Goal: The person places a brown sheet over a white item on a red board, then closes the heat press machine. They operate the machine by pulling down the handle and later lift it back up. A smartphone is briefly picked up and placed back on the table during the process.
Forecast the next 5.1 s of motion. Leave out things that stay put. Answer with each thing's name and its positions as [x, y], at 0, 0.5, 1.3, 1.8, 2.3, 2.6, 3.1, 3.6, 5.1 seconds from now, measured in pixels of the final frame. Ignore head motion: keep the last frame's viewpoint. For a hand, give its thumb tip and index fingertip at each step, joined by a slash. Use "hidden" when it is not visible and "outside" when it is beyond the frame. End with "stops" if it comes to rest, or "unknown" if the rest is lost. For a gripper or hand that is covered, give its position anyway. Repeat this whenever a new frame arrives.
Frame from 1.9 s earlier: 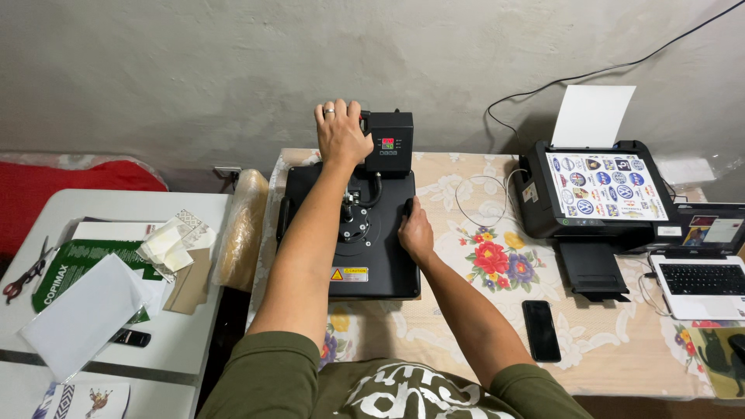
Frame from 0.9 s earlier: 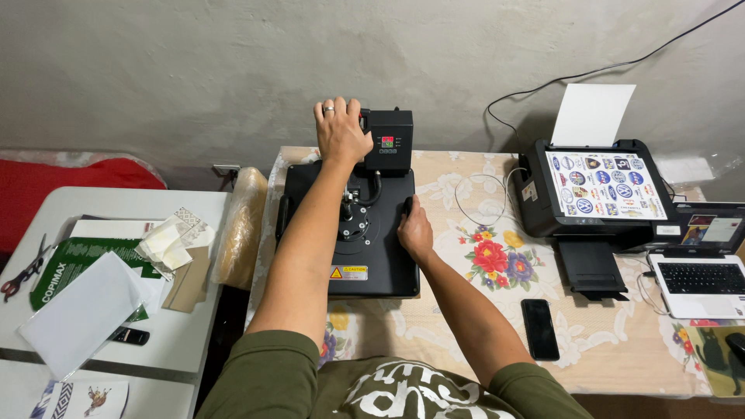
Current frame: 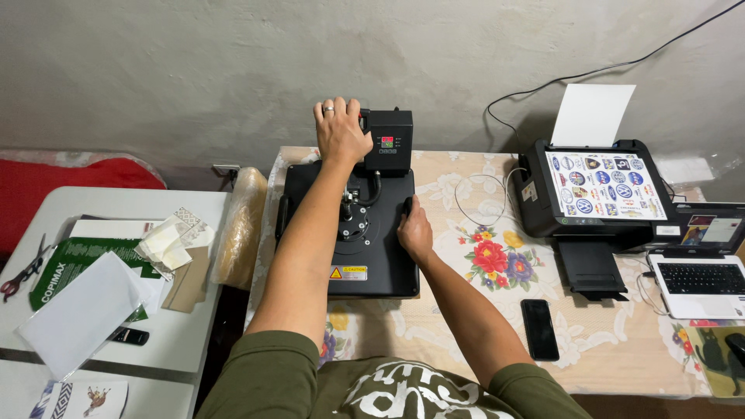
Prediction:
heat press lever with red grip: [354, 122] [354, 123] [355, 124] [355, 123] [354, 123] [354, 122] [354, 123] [354, 123] [354, 269]
left hand: [365, 132]/[353, 116] [365, 131]/[353, 116] [366, 132]/[354, 118] [366, 132]/[354, 118] [365, 131]/[354, 117] [365, 131]/[353, 118] [365, 131]/[353, 118] [365, 132]/[354, 117] [379, 234]/[347, 242]

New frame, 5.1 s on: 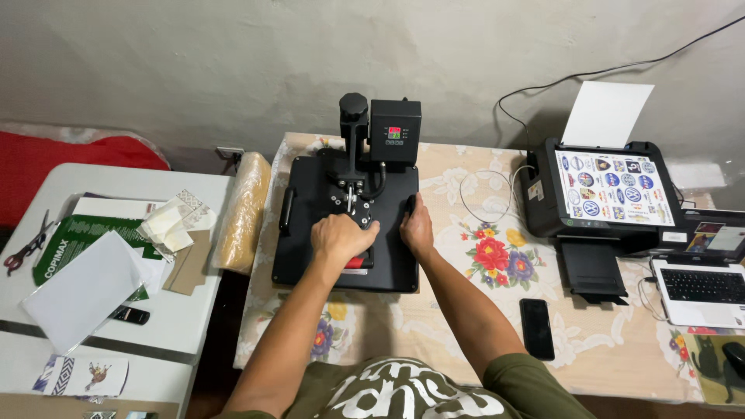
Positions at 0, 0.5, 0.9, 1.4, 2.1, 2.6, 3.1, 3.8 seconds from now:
heat press lever with red grip: [352, 258] [349, 236] stops
left hand: [378, 225]/[345, 231] [390, 241]/[343, 225] [375, 247]/[340, 228] [376, 249]/[342, 231] [376, 253]/[346, 234] [371, 242]/[344, 233] [363, 244]/[341, 232] [363, 245]/[343, 234]

